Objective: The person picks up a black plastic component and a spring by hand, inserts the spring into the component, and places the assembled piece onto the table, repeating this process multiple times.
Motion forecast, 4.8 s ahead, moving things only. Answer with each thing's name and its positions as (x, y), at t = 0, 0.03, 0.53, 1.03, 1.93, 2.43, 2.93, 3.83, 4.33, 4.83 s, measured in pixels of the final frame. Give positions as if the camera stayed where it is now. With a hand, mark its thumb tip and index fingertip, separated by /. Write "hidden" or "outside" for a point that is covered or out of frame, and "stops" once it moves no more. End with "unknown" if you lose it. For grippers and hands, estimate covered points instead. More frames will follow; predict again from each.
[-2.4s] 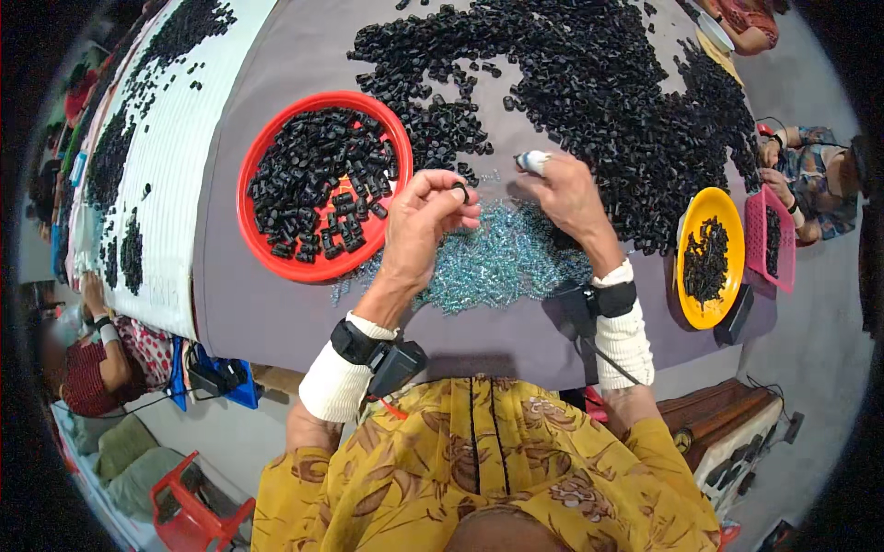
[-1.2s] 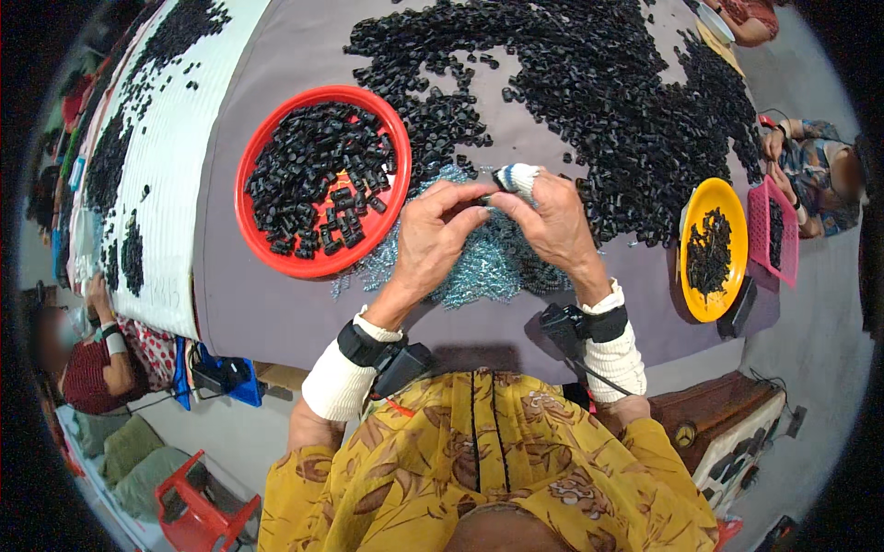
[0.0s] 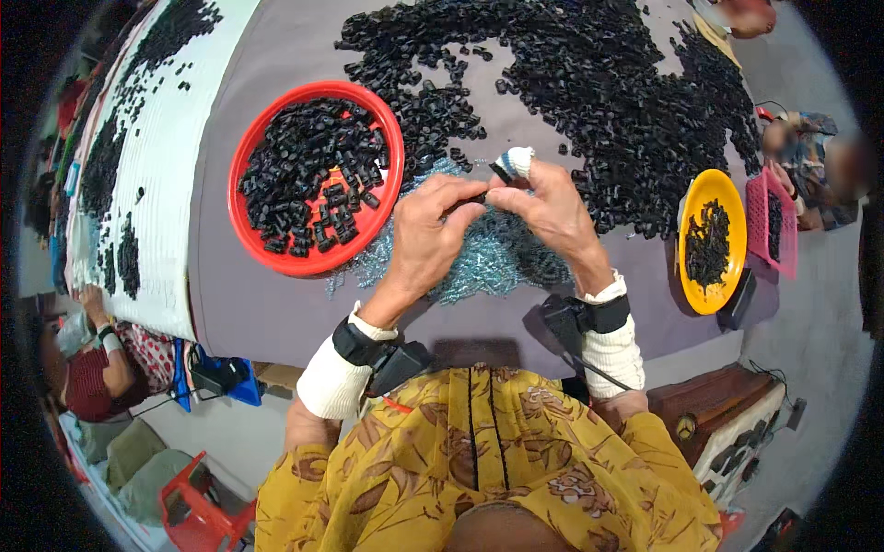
black plastic cylindrical component: (479, 199) (479, 200) (485, 178) (480, 171) (485, 172) (493, 174) (493, 176) (500, 179) (494, 182) (491, 187)
left hand: (479, 207)/(484, 184) (477, 207)/(483, 184) (479, 191)/(484, 175) (484, 181)/(489, 167) (487, 183)/(492, 165) (486, 187)/(492, 164) (488, 189)/(492, 167) (496, 196)/(499, 172) (488, 193)/(495, 176) (483, 198)/(488, 181)
right hand: (495, 190)/(501, 185) (495, 191)/(501, 186) (565, 150)/(565, 147) (501, 183)/(503, 168) (501, 182)/(509, 168) (510, 186)/(519, 180) (511, 187)/(521, 176) (513, 190)/(522, 179) (517, 193)/(520, 189) (513, 197)/(520, 195)

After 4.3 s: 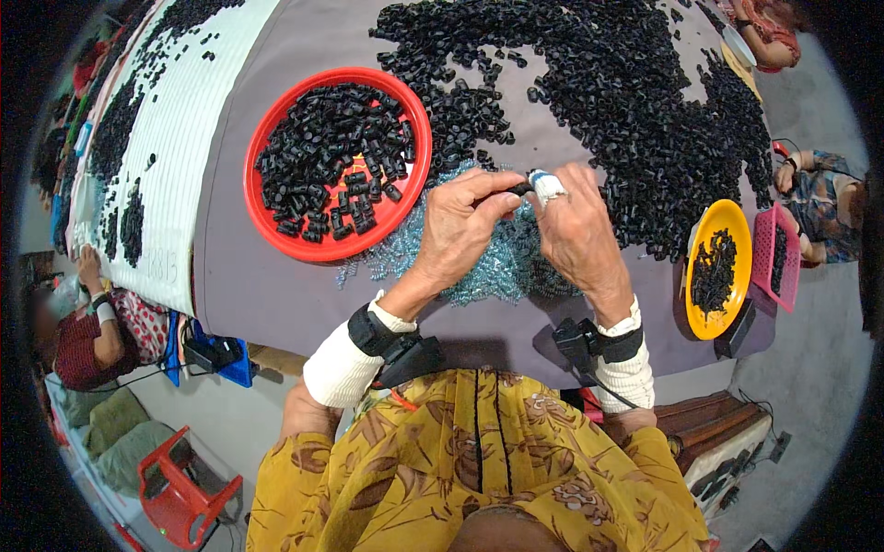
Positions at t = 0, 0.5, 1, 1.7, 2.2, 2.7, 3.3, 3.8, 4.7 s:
left hand: (511, 199)/(520, 183) (505, 203)/(512, 187) (505, 186)/(519, 190) (510, 184)/(528, 205) (507, 202)/(522, 217) (416, 162)/(438, 164) (478, 189)/(484, 185) (482, 195)/(492, 198) (495, 182)/(512, 175)
right hand: (539, 202)/(543, 198) (535, 206)/(542, 205) (514, 205)/(536, 185) (514, 211)/(539, 198) (512, 216)/(534, 198) (579, 171)/(581, 163) (516, 169)/(523, 163) (577, 183)/(582, 180) (522, 181)/(526, 154)

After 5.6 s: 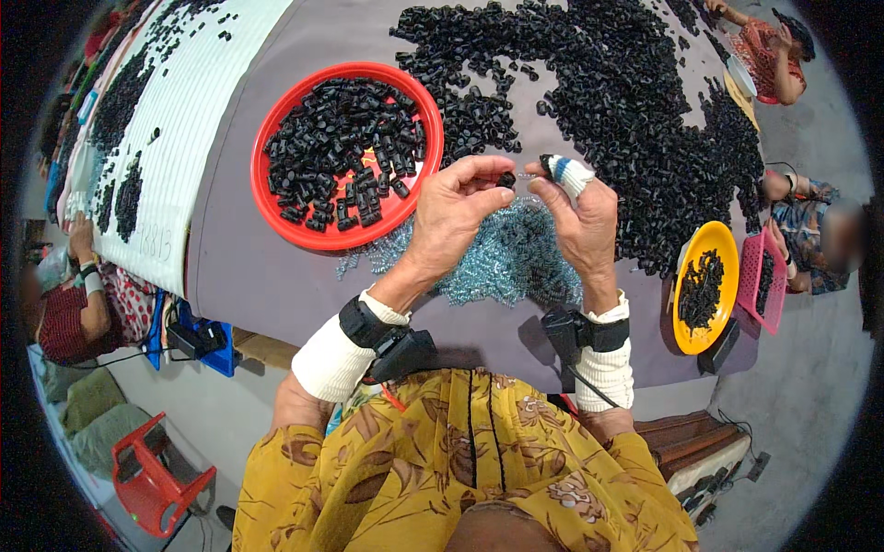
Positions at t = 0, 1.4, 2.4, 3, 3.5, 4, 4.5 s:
black plastic cylindrical component: (507, 179) (489, 192) (482, 208) stops
left hand: (509, 194)/(506, 165) (487, 199)/(491, 189) (481, 215)/(484, 207) stops
right hand: (530, 182)/(534, 170) (586, 224)/(588, 210) (602, 183)/(605, 181) (597, 187)/(605, 187) (604, 190)/(612, 193) (649, 200)/(640, 212) (728, 271)/(726, 278)

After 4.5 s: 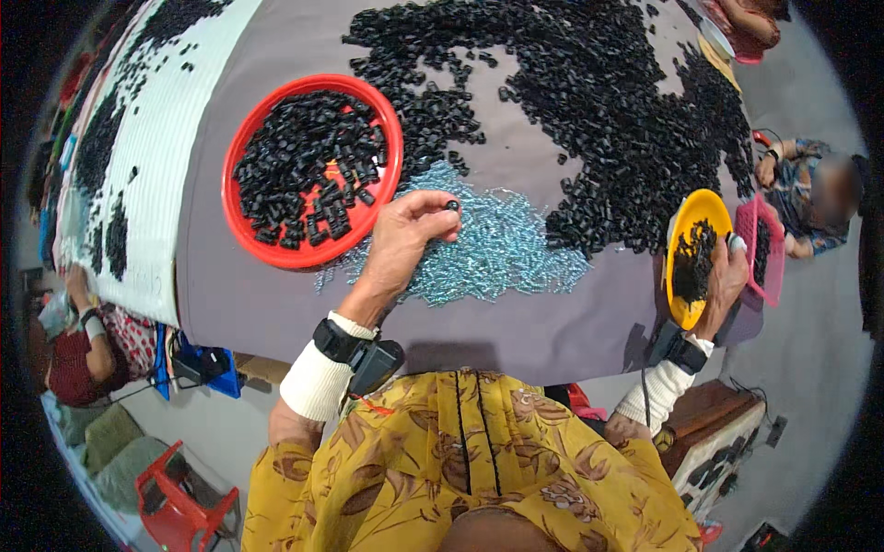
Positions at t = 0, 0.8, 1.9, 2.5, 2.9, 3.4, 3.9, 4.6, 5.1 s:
black plastic cylindrical component: (452, 206) (454, 210) hidden (445, 209) (440, 205) (433, 201) (430, 188) (479, 177) (483, 172)
left hand: (451, 215)/(454, 206) (454, 217)/(458, 209) (450, 198)/(453, 181) (442, 217)/(444, 202) (445, 189)/(448, 174) (432, 213)/(430, 197) (429, 200)/(430, 189) (475, 190)/(478, 171) (478, 185)/(481, 167)
right hand: (720, 239)/(719, 245) (431, 145)/(443, 104) (458, 240)/(472, 201) (531, 214)/(539, 194) (498, 197)/(501, 194) (490, 201)/(487, 197) (466, 204)/(478, 198) (488, 183)/(495, 170) (496, 178)/(510, 170)

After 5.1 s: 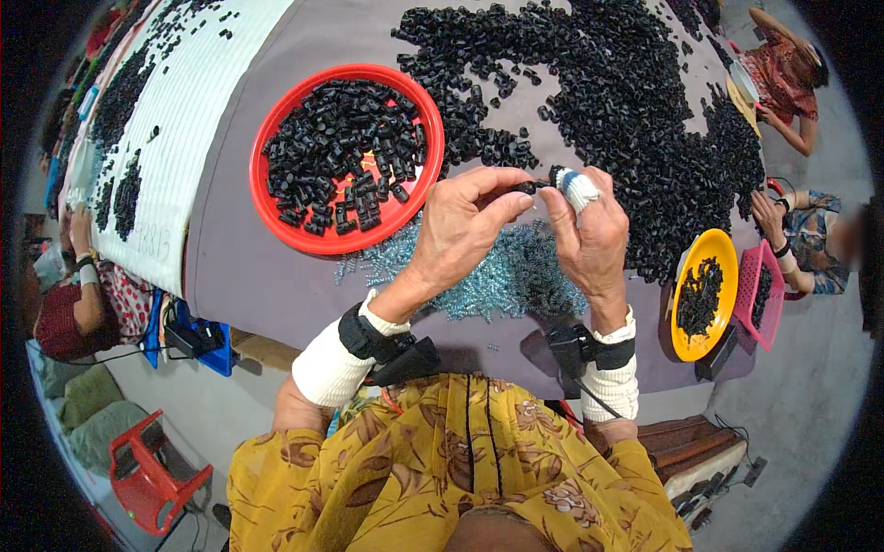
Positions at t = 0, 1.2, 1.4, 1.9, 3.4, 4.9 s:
left hand: (520, 199)/(525, 181) (517, 198)/(521, 180) (516, 200)/(521, 181) (508, 212)/(515, 194) (509, 211)/(517, 192) (523, 197)/(530, 190)
right hand: (540, 194)/(554, 189) (534, 200)/(544, 190) (537, 205)/(545, 196) (541, 225)/(543, 214) (543, 220)/(545, 211) (517, 211)/(543, 193)

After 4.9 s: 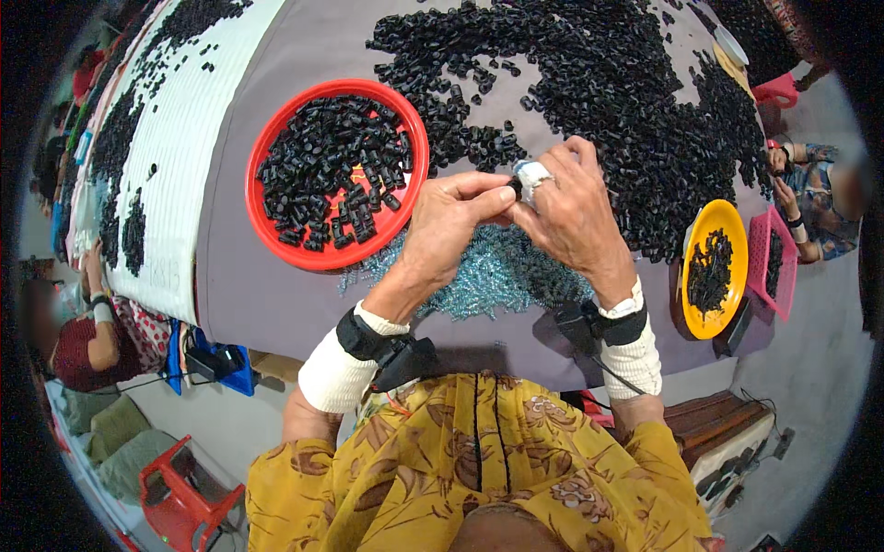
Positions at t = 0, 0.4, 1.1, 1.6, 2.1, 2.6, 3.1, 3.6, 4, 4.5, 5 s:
left hand: (508, 191)/(516, 183) (501, 193)/(512, 197) (499, 201)/(513, 211) (365, 155)/(392, 163) (481, 186)/(474, 169) (475, 207)/(469, 200) (492, 190)/(499, 158) (488, 170)/(495, 141) (480, 190)/(481, 169) (492, 192)/(493, 170) (520, 183)/(523, 170)
right hand: (506, 206)/(529, 184) (504, 217)/(533, 197) (515, 220)/(536, 194) (526, 203)/(534, 197) (511, 187)/(517, 182) (574, 201)/(577, 194) (535, 183)/(536, 169) (519, 149)/(520, 143) (529, 172)/(530, 160) (530, 179)/(536, 170) (538, 177)/(536, 170)

